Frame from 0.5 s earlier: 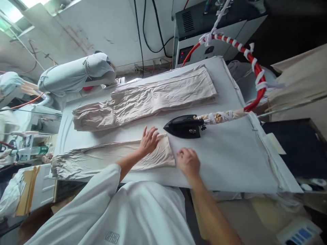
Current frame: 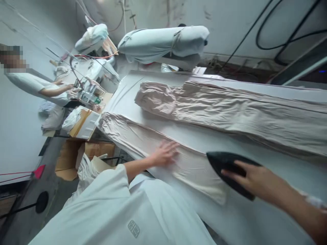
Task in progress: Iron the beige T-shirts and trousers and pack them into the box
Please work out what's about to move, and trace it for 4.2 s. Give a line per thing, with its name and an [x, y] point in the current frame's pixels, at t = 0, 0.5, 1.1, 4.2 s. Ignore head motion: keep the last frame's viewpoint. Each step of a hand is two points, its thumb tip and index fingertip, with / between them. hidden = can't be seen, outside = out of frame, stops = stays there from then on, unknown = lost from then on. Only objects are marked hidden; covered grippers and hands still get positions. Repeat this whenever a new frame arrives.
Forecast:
black steam iron: hidden hidden [103, 132] [268, 175]
beige trousers: [156, 150] [156, 150] [139, 128] hidden
beige trousers: [230, 112] [230, 112] [230, 112] [197, 112]
left hand: [173, 157]/[179, 149] [135, 114]/[136, 108] [104, 121]/[103, 121] [133, 92]/[134, 94]

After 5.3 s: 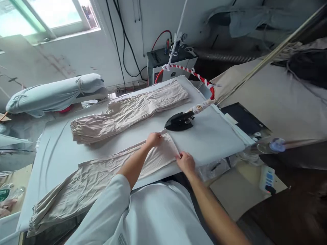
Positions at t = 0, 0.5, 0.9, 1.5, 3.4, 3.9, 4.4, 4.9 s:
beige trousers: [105, 176] [136, 159] [132, 157] [129, 170] [134, 178] [83, 141] [116, 159] [126, 157]
right hand: [177, 155]/[180, 156] [177, 149]/[179, 146] [158, 141]/[159, 139] [177, 148]/[176, 156] [167, 140]/[171, 135] [136, 115]/[140, 110] [169, 146]/[172, 149] [176, 130]/[179, 126]

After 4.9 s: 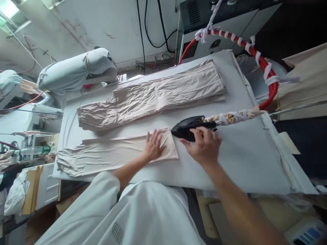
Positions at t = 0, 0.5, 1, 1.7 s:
black steam iron: [192, 128] [171, 145] [121, 146] [93, 145]
beige trousers: [120, 151] [120, 151] [96, 153] [61, 170]
left hand: [165, 142]/[164, 133] [126, 154]/[125, 144] [62, 156]/[61, 158] [56, 161]/[64, 158]
right hand: [181, 139]/[188, 134] [160, 153]/[166, 148] [104, 152]/[108, 149] [71, 150]/[81, 148]

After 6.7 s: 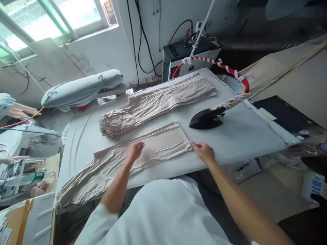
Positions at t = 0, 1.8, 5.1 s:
beige trousers: [130, 158] [127, 162] outside
left hand: [153, 133]/[152, 136] [100, 157]/[100, 157] outside

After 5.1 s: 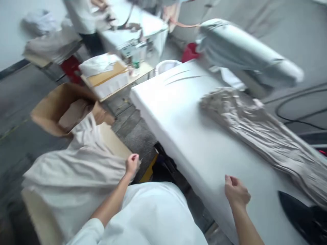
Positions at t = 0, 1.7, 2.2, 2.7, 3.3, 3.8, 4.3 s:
beige trousers: [261, 133] [325, 140] [235, 95] [225, 136] [240, 148] [253, 145] [248, 145]
left hand: [137, 155]/[137, 156] [267, 87]/[265, 92] unknown

